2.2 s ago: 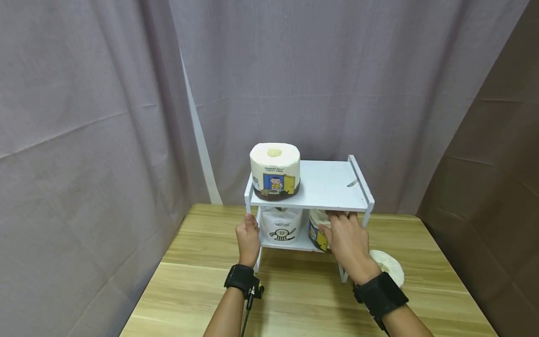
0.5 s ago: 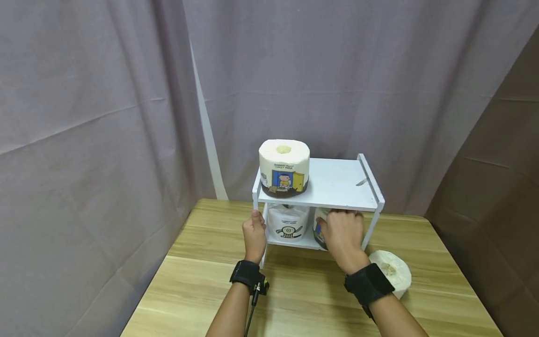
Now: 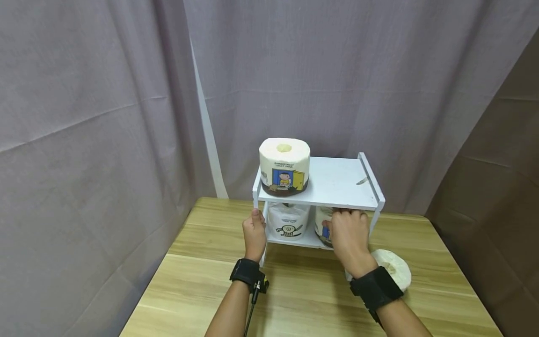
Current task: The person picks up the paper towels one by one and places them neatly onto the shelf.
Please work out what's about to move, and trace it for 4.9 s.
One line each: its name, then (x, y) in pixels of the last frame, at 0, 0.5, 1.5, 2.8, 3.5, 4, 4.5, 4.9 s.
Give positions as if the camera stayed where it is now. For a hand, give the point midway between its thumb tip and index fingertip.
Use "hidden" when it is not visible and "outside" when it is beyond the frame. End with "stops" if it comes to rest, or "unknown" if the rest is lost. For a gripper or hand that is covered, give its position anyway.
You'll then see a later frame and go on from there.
right hand: (338, 222) (340, 221) (341, 214) (375, 242) (400, 261) (385, 270) stops

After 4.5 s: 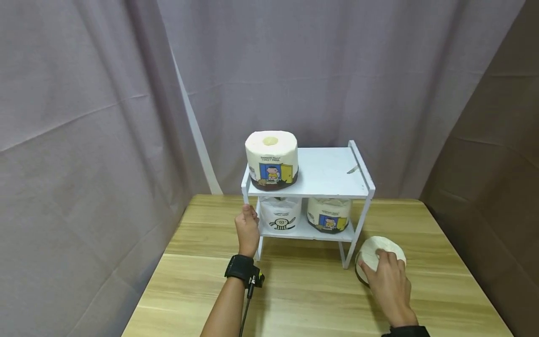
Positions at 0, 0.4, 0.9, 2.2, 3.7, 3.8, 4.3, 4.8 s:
cream paper roll with brown base: (380, 262) (380, 262) (380, 262) (385, 267) (399, 263) stops
right hand: (375, 256) (376, 257) (376, 261) (382, 261) (400, 262) (400, 262) (402, 265) (403, 267)

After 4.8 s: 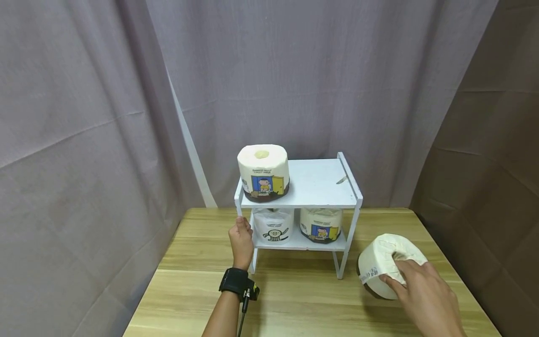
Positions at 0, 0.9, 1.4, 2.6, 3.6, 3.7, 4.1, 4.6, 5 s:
cream paper roll with brown base: (391, 267) (388, 260) (383, 251) (371, 226) (356, 207) (354, 203) (343, 190) (335, 177) (327, 173)
right hand: (392, 273) (389, 266) (386, 257) (375, 239) (363, 217) (361, 212) (349, 196) (342, 184) (331, 169)

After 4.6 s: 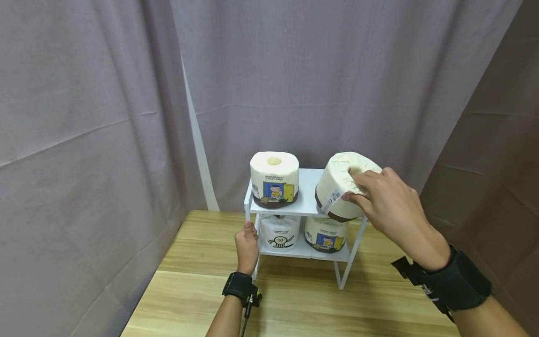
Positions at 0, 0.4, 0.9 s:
cream paper roll with brown base: (348, 186) (339, 182) (331, 181)
right hand: (354, 194) (343, 179) (336, 175)

